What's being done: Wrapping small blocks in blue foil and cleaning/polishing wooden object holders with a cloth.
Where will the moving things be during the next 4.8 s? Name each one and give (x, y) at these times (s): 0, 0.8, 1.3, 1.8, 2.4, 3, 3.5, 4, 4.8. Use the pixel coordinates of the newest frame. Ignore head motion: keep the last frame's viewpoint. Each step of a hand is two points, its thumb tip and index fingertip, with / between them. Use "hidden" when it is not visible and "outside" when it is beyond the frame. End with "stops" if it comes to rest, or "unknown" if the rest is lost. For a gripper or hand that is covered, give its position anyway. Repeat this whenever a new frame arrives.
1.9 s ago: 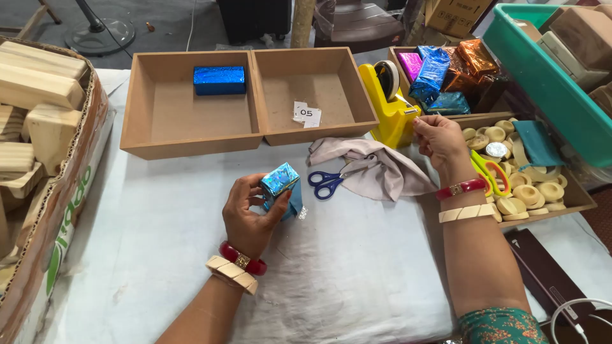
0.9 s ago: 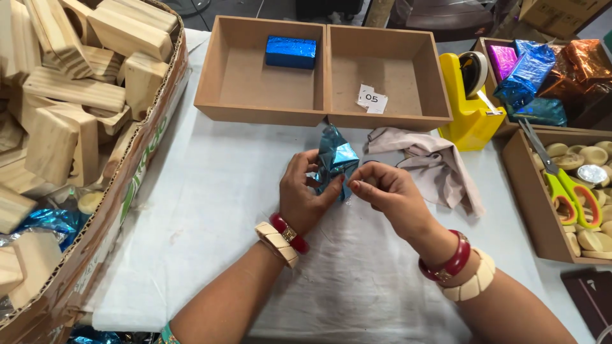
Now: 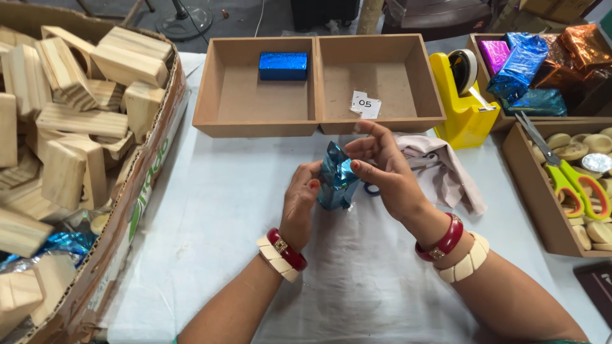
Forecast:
left hand: (313, 180)/(330, 163) (328, 182)/(327, 170) (330, 183)/(326, 173) (333, 187)/(327, 180) (335, 188)/(329, 177) (342, 189)/(332, 181) (343, 192)/(335, 184) (333, 190)/(327, 184) (340, 192)/(324, 168)
right hand: (355, 165)/(361, 124) (347, 172)/(367, 129) (343, 185)/(364, 147) (346, 180)/(368, 137) (346, 187)/(361, 130) (339, 185)/(350, 139) (346, 180)/(351, 137) (353, 181)/(352, 128) (337, 190)/(344, 132)

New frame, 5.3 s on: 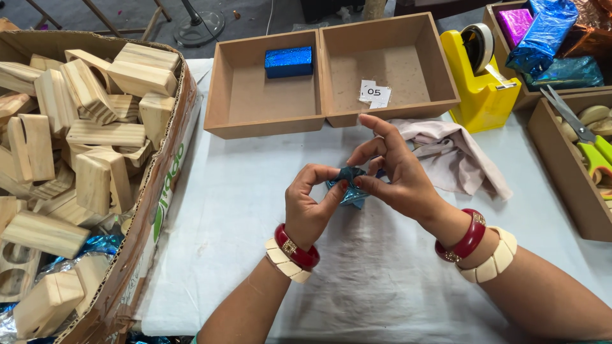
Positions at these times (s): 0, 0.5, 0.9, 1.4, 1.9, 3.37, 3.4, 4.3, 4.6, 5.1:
block wrapped in light blue foil: (348, 187) (348, 188) (346, 189) (346, 189) (337, 175) (338, 169) (338, 169) (327, 171) (339, 164) (358, 168)
piece of clear tape: (361, 115) (360, 116) (363, 116) (359, 133) (360, 153) (348, 168) (348, 168) hidden hidden hidden
left hand: (345, 183)/(340, 177) (341, 182)/(340, 178) (356, 200)/(346, 174) (355, 202)/(347, 187) (339, 183)/(333, 172) (345, 181)/(343, 164) (345, 180)/(343, 163) (299, 165)/(285, 142) (303, 162)/(296, 134) (340, 181)/(316, 142)
right hand: (355, 183)/(363, 120) (358, 180)/(363, 119) (363, 178)/(366, 118) (368, 185)/(368, 126) (365, 189)/(363, 150) (354, 169)/(359, 177) (355, 169)/(359, 176) (341, 184)/(355, 150) (351, 184)/(354, 165) (360, 179)/(366, 136)

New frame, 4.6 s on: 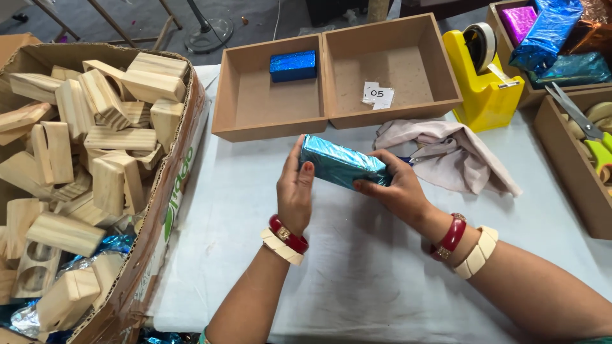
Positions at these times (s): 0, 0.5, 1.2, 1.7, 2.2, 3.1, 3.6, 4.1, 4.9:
block wrapped in light blue foil: (344, 164) (363, 169) (361, 177) (353, 172) (359, 171) (355, 167) (357, 172) stops
left hand: (309, 163)/(302, 137) (345, 182)/(321, 144) (333, 193)/(344, 156) (352, 188)/(341, 159) (360, 198)/(344, 159) (365, 195)/(352, 159) (340, 194)/(345, 150) (357, 199)/(346, 156) (345, 179)/(322, 171)
right hand: (356, 184)/(360, 166) (364, 180)/(370, 137) (373, 171)/(373, 141) (403, 156)/(409, 130) (373, 181)/(366, 172) (360, 182)/(361, 172) (360, 181)/(380, 142) (364, 178)/(377, 148) (370, 187)/(377, 157)

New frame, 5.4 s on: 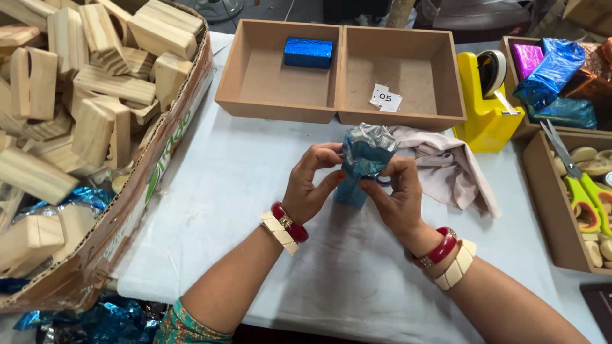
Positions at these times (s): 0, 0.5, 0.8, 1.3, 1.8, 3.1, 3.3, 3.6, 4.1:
block wrapped in light blue foil: (361, 166) (362, 163) (364, 163) (359, 173) (322, 173) (315, 175) (315, 180) (319, 179) (341, 191)
small blue-handled scissors: (384, 179) (384, 179) (384, 179) (386, 175) (388, 172) (414, 197) (417, 192) (417, 196) (404, 206)
pale pink cloth: (446, 166) (446, 166) (446, 166) (446, 166) (446, 166) (430, 156) (423, 156) (395, 160) (380, 164)
left hand: (344, 172)/(338, 161) (349, 173)/(338, 153) (361, 180)/(338, 148) (356, 185)/(342, 156) (317, 164)/(324, 144) (303, 148)/(323, 141) (303, 150)/(324, 143) (322, 160)/(329, 138) (355, 191)/(355, 153)
right hand: (364, 184)/(388, 169) (368, 179)/(386, 161) (394, 153)/(403, 158) (396, 153)/(399, 146) (396, 187)/(381, 154) (437, 214)/(423, 189) (434, 213)/(429, 186) (418, 212)/(410, 173) (412, 241)/(401, 191)

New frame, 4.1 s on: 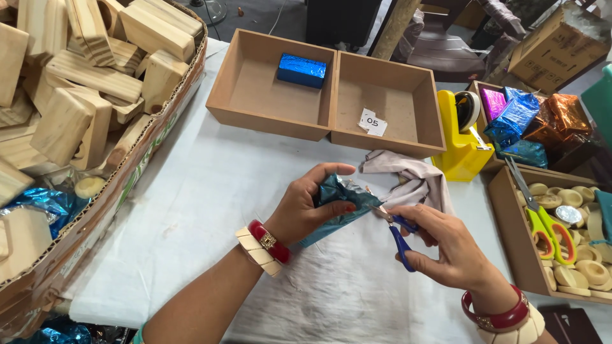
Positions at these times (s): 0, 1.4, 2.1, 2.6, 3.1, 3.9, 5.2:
block wrapped in light blue foil: (337, 207) (339, 208) (343, 212) (349, 216) (351, 219) (330, 199) (346, 201)
small blue-handled scissors: (394, 226) (388, 229) (385, 229) (382, 228) (378, 229) (419, 187) (434, 206)
trimmed strip of blue foil: hidden hidden hidden (372, 200) (370, 208) (418, 156) (452, 174)
left hand: (351, 208)/(351, 171) (355, 209)/(353, 171) (360, 217)/(360, 175) (364, 223)/(366, 180) (368, 229)/(378, 192) (352, 213)/(341, 159) (340, 206)/(338, 178)
right hand: (402, 258)/(391, 211) (397, 261)/(390, 220) (396, 261)/(389, 220) (393, 258)/(385, 219) (387, 254)/(382, 217) (423, 204)/(435, 196) (353, 193)/(358, 181)

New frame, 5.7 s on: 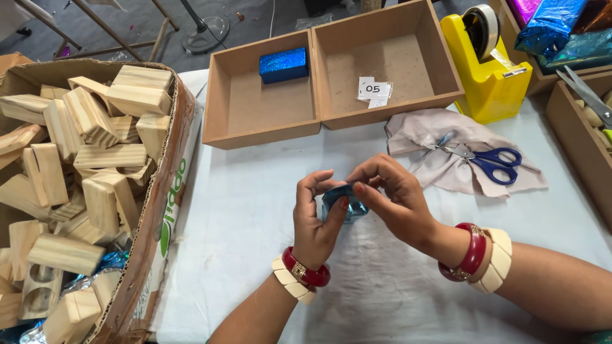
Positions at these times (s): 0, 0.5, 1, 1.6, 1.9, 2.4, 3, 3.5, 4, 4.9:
left hand: (345, 199)/(329, 175) (332, 195)/(324, 174) (343, 207)/(336, 172) (332, 201)/(325, 166) (334, 200)/(330, 171) (337, 200)/(333, 176) (341, 204)/(333, 176) (336, 201)/(330, 174) (335, 201)/(327, 167) (346, 204)/(319, 190)
right hand: (357, 192)/(356, 181) (339, 218)/(338, 178) (347, 200)/(351, 184) (381, 179)/(366, 164) (356, 200)/(361, 191) (358, 203)/(358, 180) (358, 190)/(357, 168) (359, 191)/(343, 167) (348, 195)/(337, 184) (345, 191)/(350, 189)

